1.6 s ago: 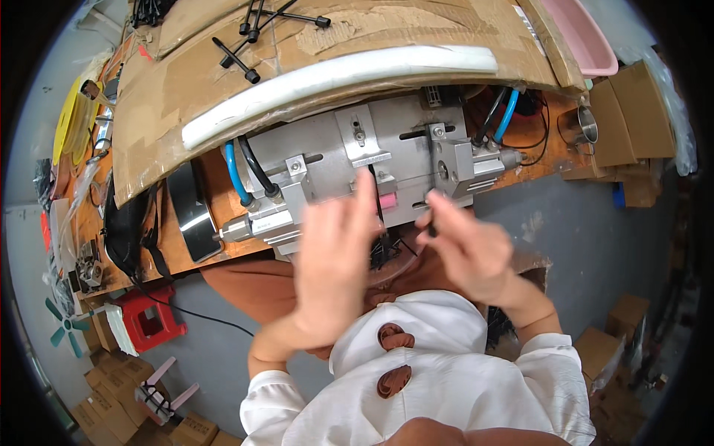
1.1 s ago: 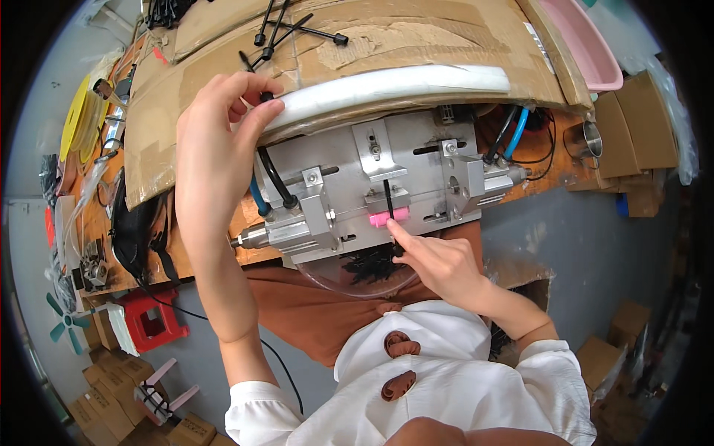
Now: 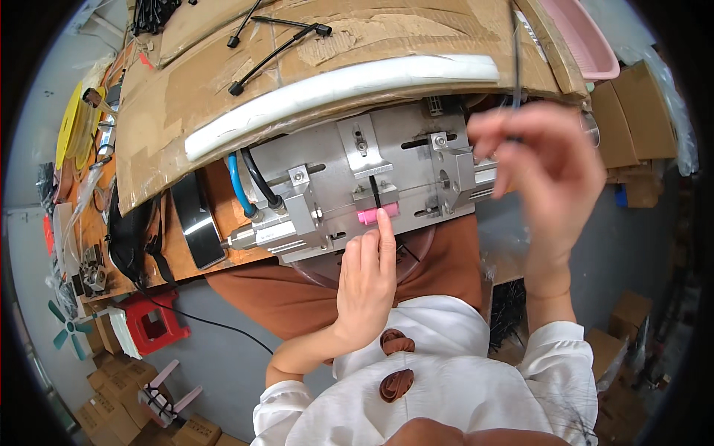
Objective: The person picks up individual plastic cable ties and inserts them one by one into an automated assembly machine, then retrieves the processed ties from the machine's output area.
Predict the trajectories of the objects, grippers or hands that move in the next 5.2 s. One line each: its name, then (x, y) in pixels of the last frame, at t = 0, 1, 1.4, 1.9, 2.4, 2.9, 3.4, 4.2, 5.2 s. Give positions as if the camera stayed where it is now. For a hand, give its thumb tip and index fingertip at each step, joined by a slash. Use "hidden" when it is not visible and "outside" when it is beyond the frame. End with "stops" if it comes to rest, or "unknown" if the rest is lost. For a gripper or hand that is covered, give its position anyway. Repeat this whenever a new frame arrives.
black cable tie: (273, 57) (379, 195) (378, 186) hidden hidden hidden hidden hidden hidden
black cable tie: (292, 23) (294, 13) (451, 120) (385, 193) hidden hidden hidden hidden hidden
black cable tie: (244, 22) (244, 22) (244, 22) (275, 18) (380, 192) (386, 219) hidden hidden hidden
bunch of black cable ties: (153, 14) (153, 14) (153, 14) (153, 14) (153, 14) (153, 14) (153, 14) (171, 6) (255, 17)
left hand: (377, 258)/(383, 209) (377, 262)/(382, 217) (360, 240)/(375, 187) (250, 71)/(269, 46) (379, 261)/(385, 212) (376, 283)/(376, 233) (374, 300)/(373, 258) (383, 268)/(383, 255) (353, 310)/(358, 275)
right hand: (496, 146)/(503, 109) (332, 2)/outside (441, 190)/(438, 157) (394, 252)/(386, 207) outside (413, 250)/(412, 218) (408, 255)/(397, 210) outside/(152, 8) (276, 8)/(239, 18)

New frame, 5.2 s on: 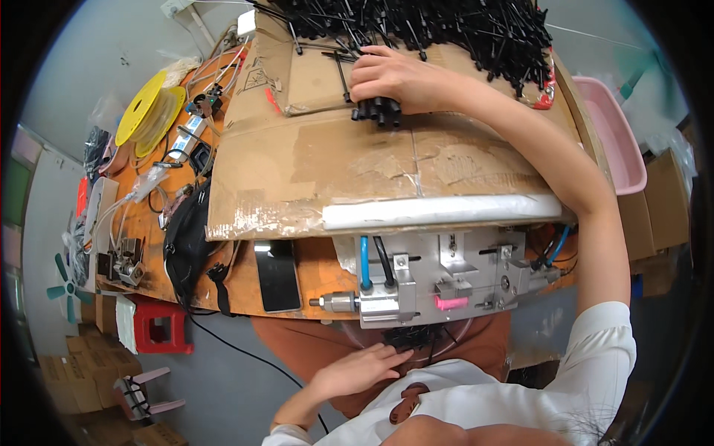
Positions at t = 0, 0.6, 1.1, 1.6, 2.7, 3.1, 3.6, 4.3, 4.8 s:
bunch of black cable ties: (376, 106) (440, 138) (455, 144) stops
black cable tie: (343, 78) (360, 94) (356, 115) (371, 195) (453, 296) hidden hidden hidden hidden
black cable tie: hidden hidden hidden hidden (487, 297) (449, 293) (463, 299) hidden hidden
black cable tie: hidden hidden hidden hidden (424, 143) (424, 143) (420, 137) (446, 283) (458, 297)
black cable tie: hidden hidden (503, 165) (503, 165) (503, 165) (503, 165) (503, 165) (604, 192) (481, 301)
left hand: (396, 374)/(406, 347) (344, 122)/(354, 105) (337, 153)/(345, 139) (376, 254)/(386, 208) (429, 330)/(443, 289) (406, 260)/(423, 221) (402, 167)/(413, 152) (440, 331)/(453, 297) (423, 256)/(449, 223)
right hand: (390, 100)/(360, 100) (462, 111)/(413, 111) (472, 117)/(470, 107) (525, 71)/(525, 63) (474, 330)/(491, 304) (442, 331)/(450, 300) (518, 194)/(509, 171) (617, 206)/(604, 181) (465, 336)/(480, 306)

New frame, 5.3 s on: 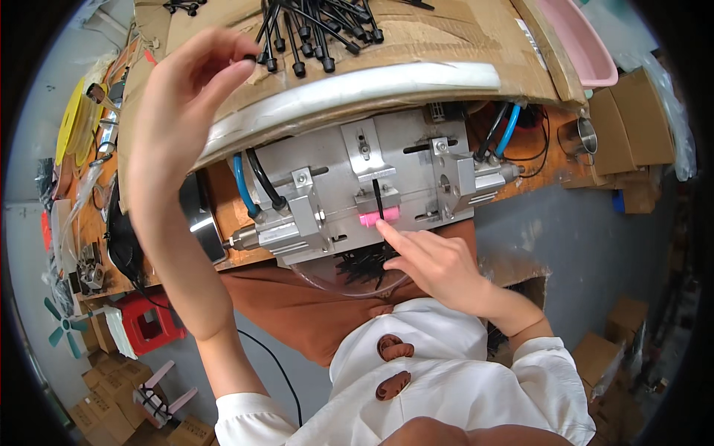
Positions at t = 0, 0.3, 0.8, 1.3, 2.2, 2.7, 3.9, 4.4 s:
black cable tie: (266, 33) (218, 36) (200, 99) (375, 198) hidden hidden hidden hidden
black cable tie: hidden hidden hidden hidden (378, 201) (381, 215) hidden hidden
black cable tie: hidden (247, 45) (247, 45) (247, 45) (246, 42) (316, 186) hidden hidden
black cable tie: hidden hidden hidden (281, 47) (281, 47) (281, 47) (221, 47) (351, 197)
left hand: (243, 69)/(248, 55) (203, 74)/(214, 34) (229, 175)/(207, 94) (375, 263)/(381, 214) (249, 75)/(244, 65) (337, 254)/(326, 203) (226, 53)/(246, 41) (364, 266)/(357, 220)
right hand: (396, 255)/(381, 218) (342, 30)/(338, 11) outside (525, 23)/(498, 4) (387, 257)/(379, 215) outside (411, 217)/(394, 185) outside

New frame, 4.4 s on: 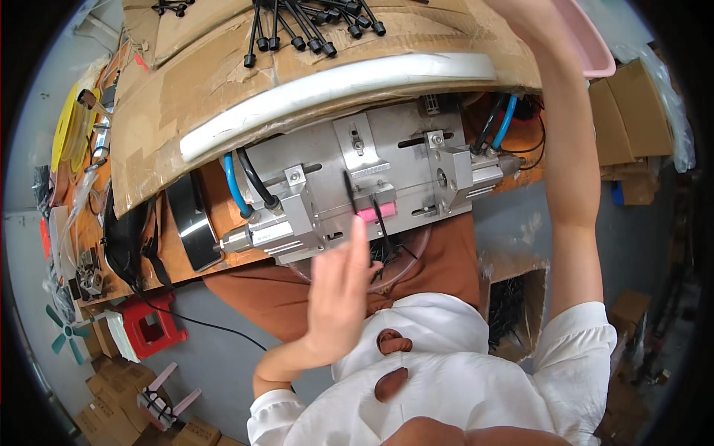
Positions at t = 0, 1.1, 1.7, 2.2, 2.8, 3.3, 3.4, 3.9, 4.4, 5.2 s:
black cable tie: (259, 25) (278, 23) (331, 178) (373, 196) hidden hidden hidden hidden hidden hidden
black cable tie: hidden hidden hidden (511, 103) (379, 204) hidden hidden hidden hidden hidden
black cable tie: hidden hidden (258, 33) (258, 33) (255, 67) (241, 81) (238, 84) (225, 98) stops
black cable tie: hidden hidden hidden hidden hidden hidden (213, 47) (374, 193) (372, 196) hidden
black cable tie: hidden hidden hidden hidden hidden hidden hidden hidden (463, 43) (377, 213)
black cable tie: hidden hidden hidden hidden hidden hidden hidden (206, 115) (206, 115) (230, 87)
left hand: (364, 263)/(356, 217) (262, 20)/(273, 13) (338, 251)/(330, 198) (378, 257)/(377, 209) (268, 68)/(252, 56) (229, 56)/(227, 50) (231, 93)/(223, 71) (374, 261)/(380, 213) (371, 258)/(378, 207) (233, 80)/(228, 68)
right hand: outside (395, 250)/(388, 209) outside (488, 176)/(495, 133) (392, 256)/(377, 215) (366, 21)/(360, 3) (343, 6)/outside outside (466, 99)/(458, 78) (435, 145)/(414, 112)

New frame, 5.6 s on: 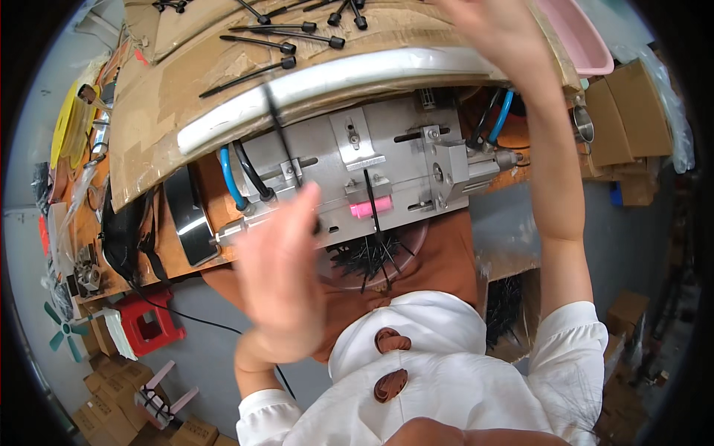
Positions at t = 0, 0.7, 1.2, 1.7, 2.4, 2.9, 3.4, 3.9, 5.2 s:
black cable tie: (248, 77) (248, 77) (267, 96) (372, 188) hidden hidden hidden hidden hidden
black cable tie: (288, 151) (373, 206) hidden hidden hidden hidden hidden hidden hidden
black cable tie: hidden (426, 189) (382, 193) hidden hidden hidden hidden hidden hidden
black cable tie: (259, 42) (259, 42) (259, 42) (259, 42) (260, 49) (370, 190) (370, 186) hidden hidden
black cable tie: hidden hidden hidden hidden (286, 17) (286, 17) (286, 17) (258, 51) hidden
black cable tie: hidden hidden hidden hidden hidden hidden hidden outside (369, 198)
black cable tie: hidden hidden hidden hidden hidden hidden (250, 2) (250, 2) (179, 67)
left hand: (304, 233)/(309, 184) (343, 201)/(337, 135) (316, 140)/(301, 126) (370, 258)/(377, 209) (270, 67)/(260, 52) (368, 261)/(376, 210) (364, 248)/(375, 192) (270, 87)/(263, 71) (192, 85)/(183, 68)
right hand: outside (423, 240)/(429, 199) (395, 252)/(384, 207) (358, 10)/(326, 6) (378, 252)/(369, 211) outside outside outside (383, 249)/(369, 209)

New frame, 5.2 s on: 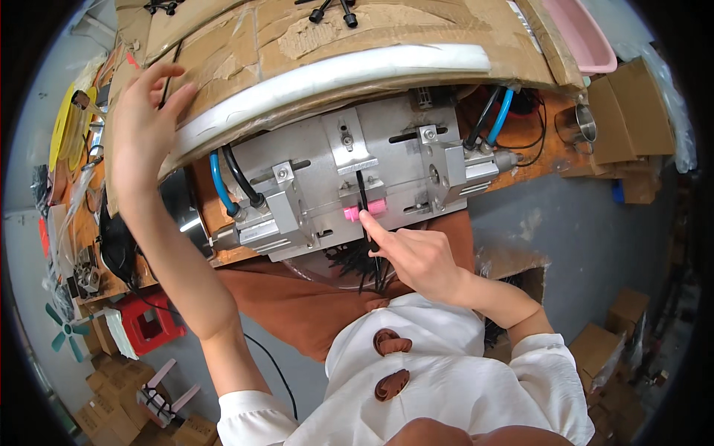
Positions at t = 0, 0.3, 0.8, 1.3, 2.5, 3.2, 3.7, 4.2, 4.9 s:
black cable tie: (364, 201) (356, 212) hidden hidden hidden hidden hidden hidden hidden
black cable tie: (171, 72) (147, 97) (354, 200) (367, 195) hidden hidden hidden hidden hidden
black cable tie: hidden hidden hidden hidden (332, 1) (265, 42) (201, 13) (346, 189) (363, 190)
black cable tie: hidden hidden hidden hidden (333, 4) (286, 45) (276, 50) stops
black cable tie: hidden hidden hidden hidden hidden hidden outside outside (490, 78)
left hand: (185, 90)/(176, 73) (162, 116)/(162, 98) (355, 270)/(359, 222) (362, 267)/(365, 217) (284, 23)/(287, 4) (243, 92)/(252, 74) (164, 28)/(189, 19) (353, 260)/(354, 208) (364, 259)/(366, 204)
right hand: (379, 251)/(363, 212) (403, 187)/(380, 153) outside (422, 229)/(431, 185) outside outside outside outside (467, 156)/(472, 122)

